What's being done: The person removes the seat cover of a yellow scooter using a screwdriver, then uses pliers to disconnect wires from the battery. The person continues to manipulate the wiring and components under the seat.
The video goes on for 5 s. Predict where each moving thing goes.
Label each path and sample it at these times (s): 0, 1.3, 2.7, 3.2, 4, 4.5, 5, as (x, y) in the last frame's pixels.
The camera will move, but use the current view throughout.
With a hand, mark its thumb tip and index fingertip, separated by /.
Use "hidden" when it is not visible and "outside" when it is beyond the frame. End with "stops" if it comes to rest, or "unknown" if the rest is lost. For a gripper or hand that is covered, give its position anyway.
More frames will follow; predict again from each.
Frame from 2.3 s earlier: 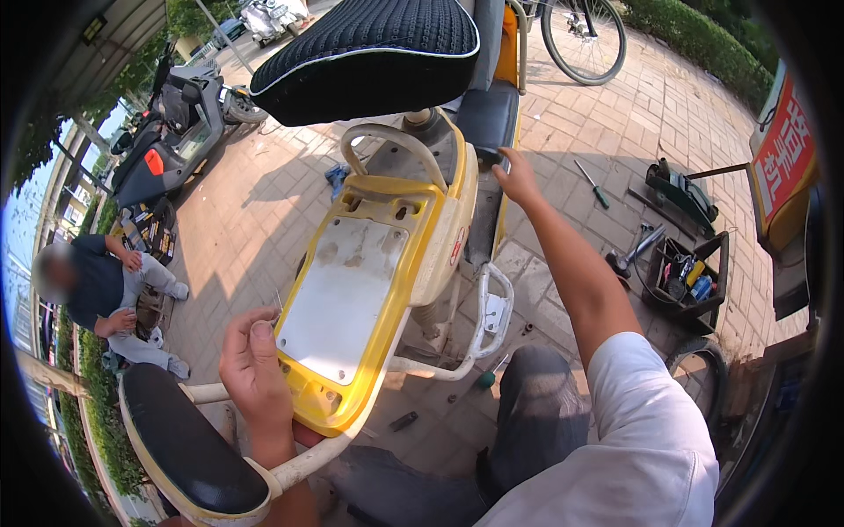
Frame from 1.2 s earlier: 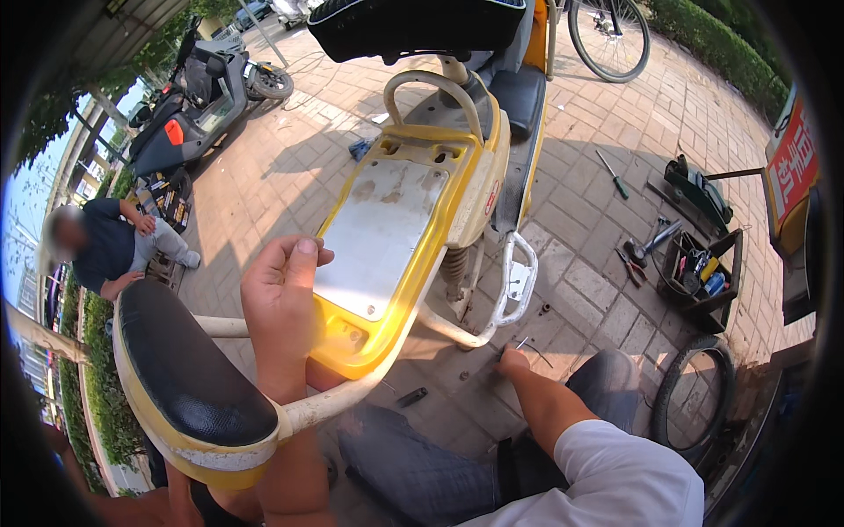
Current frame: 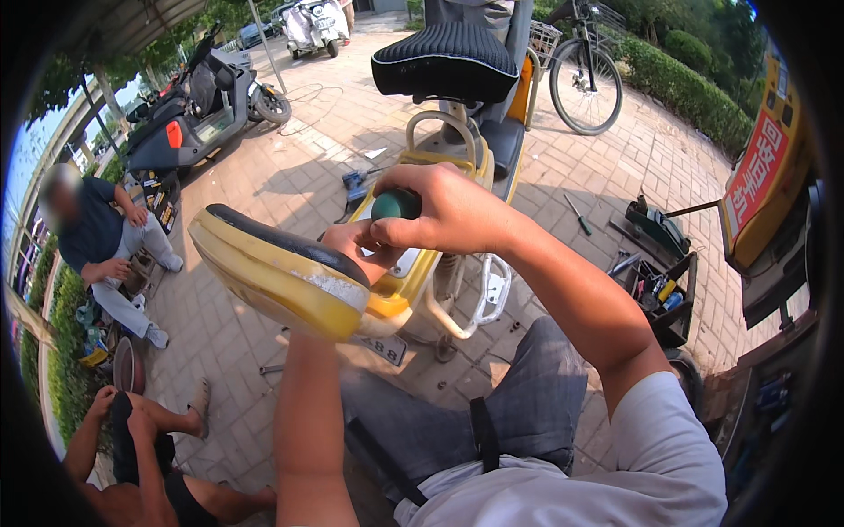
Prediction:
screwdriver with round green handle: (392, 209) (385, 208) (361, 209) (363, 227) (372, 228) (373, 228) (383, 223)
left hand: (395, 250)/(393, 241) (394, 244)/(382, 202) (373, 221)/(365, 180) (410, 239)/(376, 200) (380, 242)/(370, 202) (391, 245)/(348, 186) (390, 241)/(366, 185)
right hand: (384, 232)/(390, 199) (369, 229)/(387, 204) (369, 191)/(352, 203) (400, 233)/(394, 213) (378, 258)/(385, 255) (374, 258)/(380, 251) (381, 256)/(384, 254)

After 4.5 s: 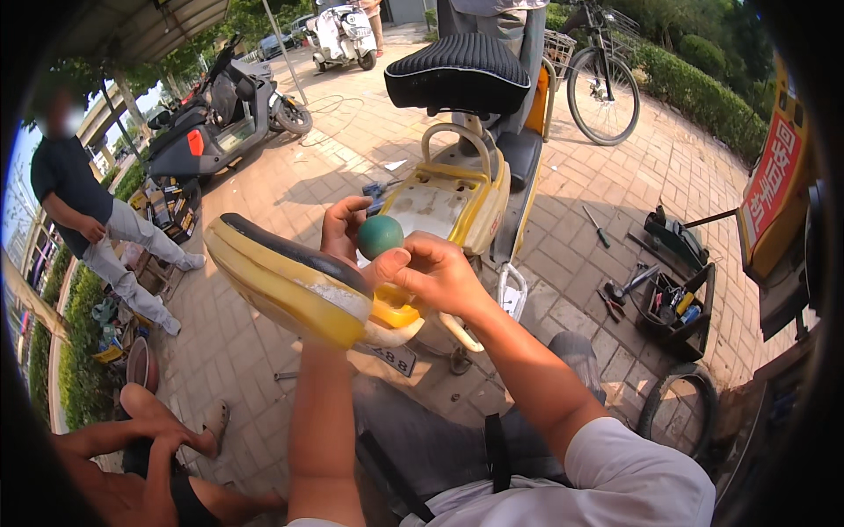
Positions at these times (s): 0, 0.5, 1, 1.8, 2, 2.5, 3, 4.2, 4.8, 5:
screwdriver with round green handle: (381, 238) (393, 233) (393, 230) (388, 230) (364, 222) (328, 216) (330, 213) stops
left hand: (402, 255)/(362, 196) (400, 251)/(379, 196) (395, 249)/(383, 198) (404, 248)/(372, 199) (372, 235)/(345, 189) (340, 214)/(313, 191) (339, 217)/(314, 192) (348, 212)/(311, 193) (355, 215)/(307, 187) (308, 222)/(315, 185)
right hand: (386, 268)/(392, 261) (393, 266)/(397, 264) (397, 267)/(395, 263) (412, 285)/(401, 262) (410, 281)/(394, 259) (341, 244)/(333, 230) (344, 243)/(336, 232) (348, 245)/(343, 237) stops

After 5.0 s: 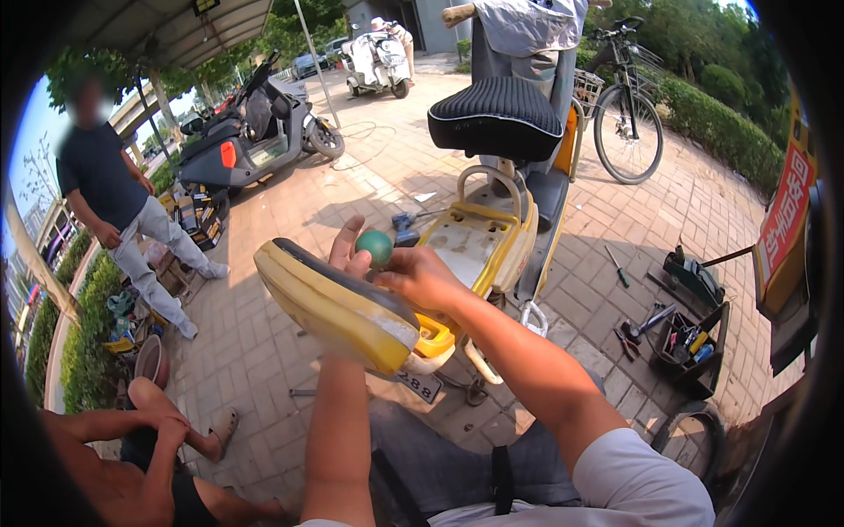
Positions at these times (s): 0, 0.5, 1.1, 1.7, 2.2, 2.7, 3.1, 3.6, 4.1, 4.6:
screwdriver with round green handle: (374, 249) (376, 247) (364, 253) (361, 244) (360, 243) (352, 249) (352, 249) (359, 241) (510, 186) (491, 189)
left hand: (351, 253)/(357, 218) (389, 247)/(352, 220) (387, 245)/(355, 227) (352, 248)/(343, 216) (362, 243)/(344, 218) (368, 245)/(339, 224) (372, 250)/(344, 229) (377, 247)/(346, 217) (409, 256)/(380, 218) (408, 254)/(391, 228)
right hand: (380, 279)/(378, 272) (384, 278)/(381, 277) (379, 281)/(378, 277) (376, 277)/(370, 270) (372, 281)/(367, 269) (379, 291)/(369, 274) (379, 293)/(378, 278) (379, 285)/(374, 252) (493, 210)/(494, 213) (486, 218)/(488, 219)

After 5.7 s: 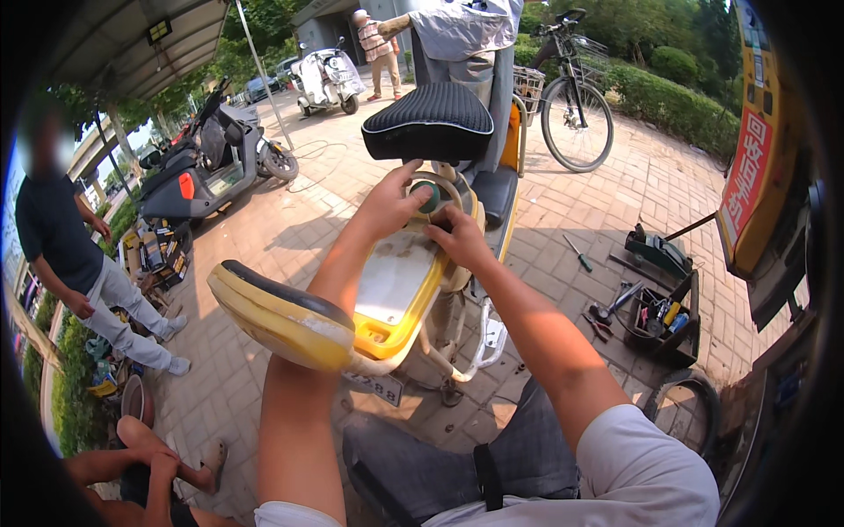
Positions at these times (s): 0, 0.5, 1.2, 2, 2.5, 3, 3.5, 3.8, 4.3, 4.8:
screwdriver with round green handle: (426, 199) (433, 195) (441, 198) (440, 195) (440, 194) (435, 195) (433, 190) (435, 191) (425, 191) (377, 181)
left hand: (430, 193)/(421, 167) (450, 201)/(432, 180) (445, 204)/(438, 181) (463, 202)/(431, 183) (447, 203)/(437, 177) (450, 204)/(436, 178) (448, 200)/(429, 168) (447, 200)/(430, 172) (450, 196)/(416, 178) (391, 179)/(369, 164)

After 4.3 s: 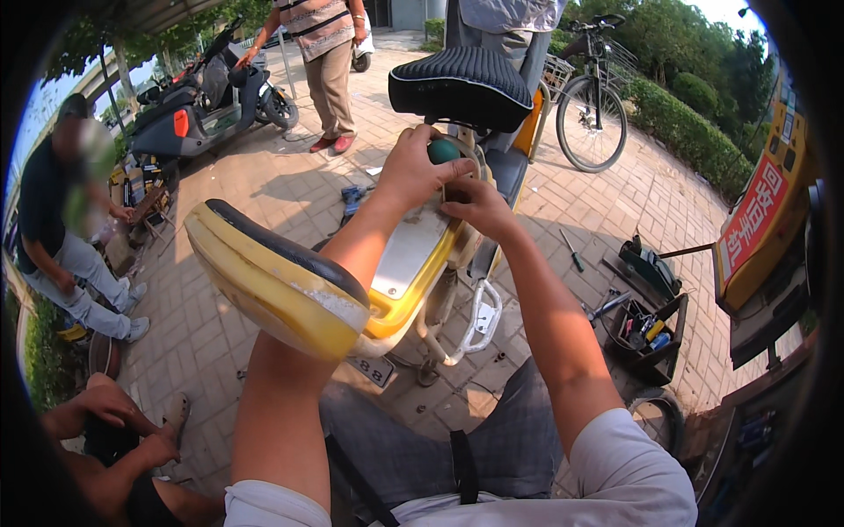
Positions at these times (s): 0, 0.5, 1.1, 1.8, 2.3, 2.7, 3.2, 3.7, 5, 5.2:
screwdriver with round green handle: (443, 155) (390, 136) (389, 149) (390, 152) (395, 144) (395, 145) (397, 149) (394, 144) stops
left hand: (471, 166)/(434, 140) (408, 136)/(385, 116) (402, 151)/(385, 131) (396, 159)/(397, 130) (415, 149)/(387, 134) (420, 148)/(381, 139) (421, 152)/(405, 137) (410, 149)/(395, 123) (420, 143)/(394, 117) (413, 146)/(388, 122)
right hand: (445, 207)/(440, 191) (447, 204)/(440, 184) (442, 202)/(436, 186) (442, 202)/(436, 187) (443, 202)/(437, 186) (430, 190)/(430, 178) (395, 177)/(398, 174) stops

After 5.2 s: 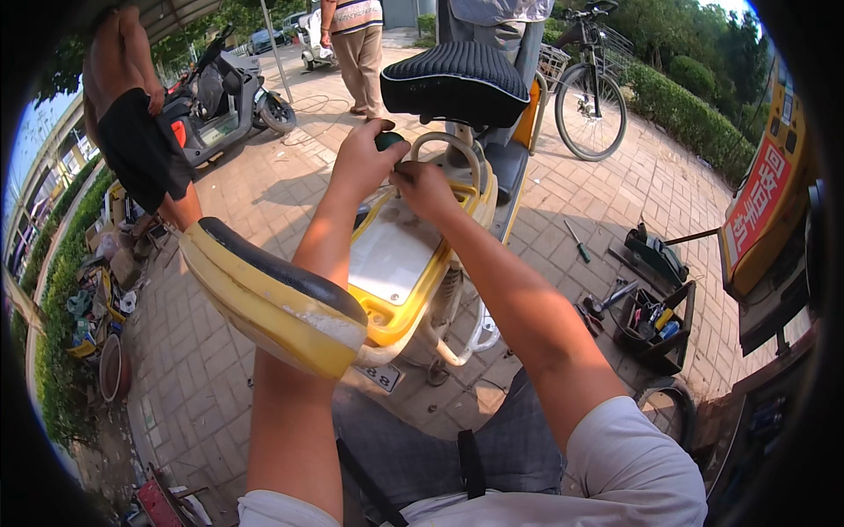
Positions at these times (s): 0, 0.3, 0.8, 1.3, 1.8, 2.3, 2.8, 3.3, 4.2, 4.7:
screwdriver with round green handle: (389, 144) (391, 141) (409, 137) (405, 137) (402, 137) (354, 120) (436, 146) (462, 153) (459, 185) (467, 190)
left hand: (410, 146)/(385, 121) (414, 138)/(390, 115) (420, 146)/(400, 115) (431, 139)/(409, 114) (416, 151)/(396, 133) (371, 113)/(341, 103) (447, 155)/(434, 130) (414, 200)/(416, 197) (431, 190)/(427, 182) (438, 195)/(426, 202)
right hand: (390, 178)/(392, 175) (395, 174)/(396, 170) (406, 172)/(404, 169) (422, 162)/(424, 159) (402, 184)/(405, 177) (407, 165)/(407, 159) (427, 171)/(429, 168) (443, 162)/(448, 161) (451, 204)/(460, 189) (453, 210)/(462, 196)

